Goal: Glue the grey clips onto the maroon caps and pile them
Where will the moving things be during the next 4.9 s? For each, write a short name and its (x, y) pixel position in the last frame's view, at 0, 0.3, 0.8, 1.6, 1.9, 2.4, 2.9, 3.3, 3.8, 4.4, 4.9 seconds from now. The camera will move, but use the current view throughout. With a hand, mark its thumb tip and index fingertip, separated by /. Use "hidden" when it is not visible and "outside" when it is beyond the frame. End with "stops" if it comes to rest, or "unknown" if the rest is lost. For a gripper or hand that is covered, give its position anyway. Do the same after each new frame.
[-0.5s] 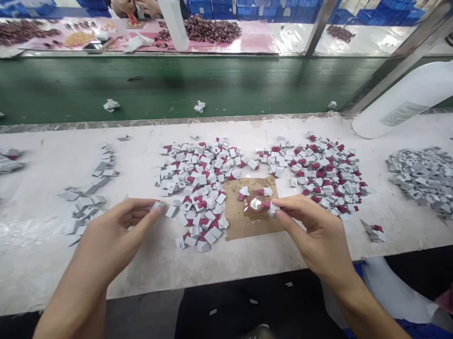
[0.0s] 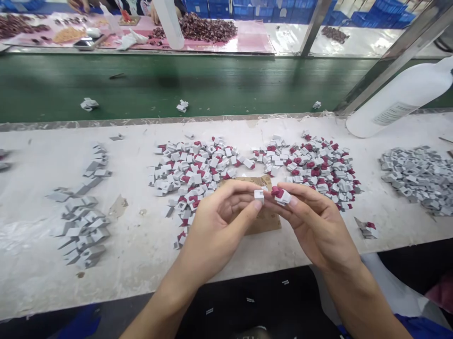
small grey clip: (259, 195) (263, 197) (265, 190) (235, 111) (222, 112) stops
maroon cap with grey clip: (281, 195) (274, 200) (275, 191) (238, 110) (226, 110) stops
maroon cap with grey clip: hidden hidden hidden (310, 158) (290, 196) (289, 218) (282, 210) (261, 207) (259, 211) (260, 201) (258, 198)
small grey clip: hidden hidden hidden hidden hidden hidden (122, 217) (159, 223) (153, 230) (218, 199) (243, 195)
left hand: (269, 198)/(267, 193) (271, 201)/(274, 196) (275, 186)/(278, 182) (235, 113)/(229, 101) (197, 145)/(188, 135) (97, 234)/(85, 227) (128, 222)/(123, 220) (157, 229)/(162, 218) (158, 231)/(154, 231) (232, 203)/(224, 193) (260, 204)/(254, 192)
right hand: (285, 194)/(279, 187) (280, 200)/(275, 191) (290, 183)/(280, 172) (308, 162)/(312, 165) (293, 199)/(298, 202) (289, 227)/(285, 217) (286, 216)/(282, 210) (269, 211)/(261, 206) (267, 216)/(259, 212) (264, 202)/(255, 190) (264, 199)/(255, 188)

